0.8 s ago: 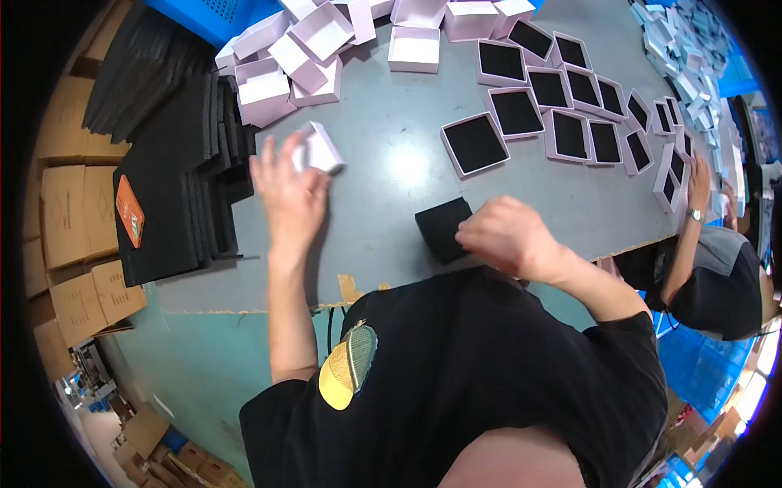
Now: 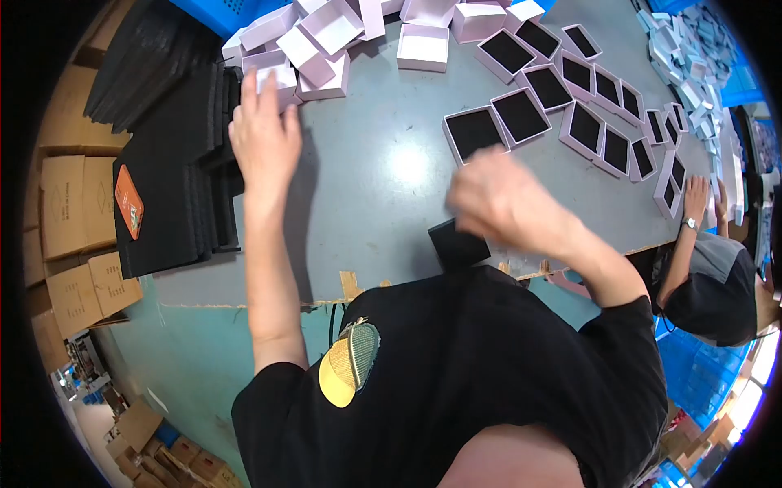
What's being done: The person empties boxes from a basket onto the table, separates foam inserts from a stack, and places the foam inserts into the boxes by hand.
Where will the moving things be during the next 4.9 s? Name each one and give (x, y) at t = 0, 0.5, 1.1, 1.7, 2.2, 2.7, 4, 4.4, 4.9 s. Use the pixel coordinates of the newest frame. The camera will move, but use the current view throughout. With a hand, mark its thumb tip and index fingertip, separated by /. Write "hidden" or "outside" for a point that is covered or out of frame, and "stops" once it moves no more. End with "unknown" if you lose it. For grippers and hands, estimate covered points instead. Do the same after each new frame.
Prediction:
pale pink open box: (269, 76) (271, 100) (421, 177) (418, 174) (483, 139) (575, 147) stops
pale pink open box: (283, 98) (302, 134) (424, 223) (437, 229) (358, 198) (359, 202) (359, 202) (386, 202) (473, 146)
black foam insert: (458, 245) (473, 167) (417, 150) (413, 174) (482, 136) (575, 146) stops
small stack of black foam inserts: hidden hidden hidden hidden hidden hidden (425, 158) (461, 237) (456, 222)
left hand: (296, 105)/(280, 73) (298, 151)/(282, 148) (420, 243)/(412, 232) (432, 252)/(419, 244) (374, 231)/(352, 231) (183, 131)/(183, 104) (208, 106)/(207, 77) (360, 219)/(380, 153) (454, 164)/(441, 86)
right hand: (478, 220)/(467, 205) (496, 184)/(494, 168) (446, 172)/(446, 156) (434, 199)/(434, 189) (506, 165)/(498, 156) (264, 169)/(221, 148) (447, 195)/(418, 177) (491, 286)/(472, 253) (500, 160)/(499, 142)

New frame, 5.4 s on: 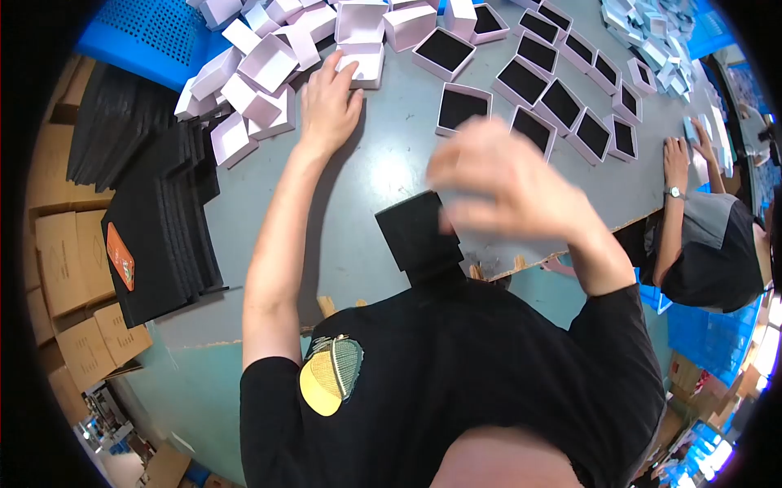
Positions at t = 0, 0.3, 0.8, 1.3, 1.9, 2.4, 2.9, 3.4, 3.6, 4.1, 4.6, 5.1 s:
pale pink open box: (362, 65) (366, 110) (396, 142) (420, 126) (475, 90) stops
pale pink open box: (250, 101) (250, 101) (250, 101) (241, 95) (341, 161) (438, 109) stops
pale pink open box: (274, 116) (274, 116) (274, 116) (274, 116) (274, 116) (271, 117) (321, 147) (383, 131) stops
pale pink open box: (232, 140) (232, 140) (232, 140) (232, 140) (232, 140) (232, 140) (232, 140) (231, 135) (243, 143) (342, 167) (384, 141) (384, 141)
pale pink open box: (268, 63) (268, 63) (268, 63) (268, 63) (268, 63) (268, 63) (268, 63) (268, 63) (268, 63) (268, 63) (259, 65) (321, 184)
black foam insert: hidden (414, 224) (389, 136) (419, 125) (449, 105) (475, 89) stops
black foam insert: hidden hidden hidden hidden (337, 151) (438, 108) stops
black foam insert: hidden hidden hidden hidden hidden hidden (339, 145) (380, 130) stops
black foam insert: hidden hidden hidden hidden hidden hidden hidden hidden (395, 224) (338, 166) (384, 139) (384, 139)
black foam insert: hidden hidden hidden hidden hidden hidden hidden hidden hidden (405, 226) (396, 220) (307, 178)
left hand: (362, 96)/(359, 71) (376, 131)/(364, 125) (406, 174)/(366, 101) (278, 98)/(237, 70) (350, 186)/(315, 137) (288, 142)/(279, 107) (331, 172)/(308, 117) (246, 158)/(231, 134) (253, 167)/(247, 162) (374, 191)/(307, 126) (279, 92)/(255, 73) (323, 212)/(279, 146)
right hand: (456, 213)/(452, 189) (443, 275)/(435, 257) (428, 158)/(420, 144) (438, 182)/(434, 160) (382, 164)/(368, 150) (429, 216)/(414, 193) (375, 166)/(362, 154) (414, 196)/(411, 183) (440, 254)/(418, 240) (371, 183)/(362, 175) (428, 241)/(415, 227) (351, 185)/(334, 175)

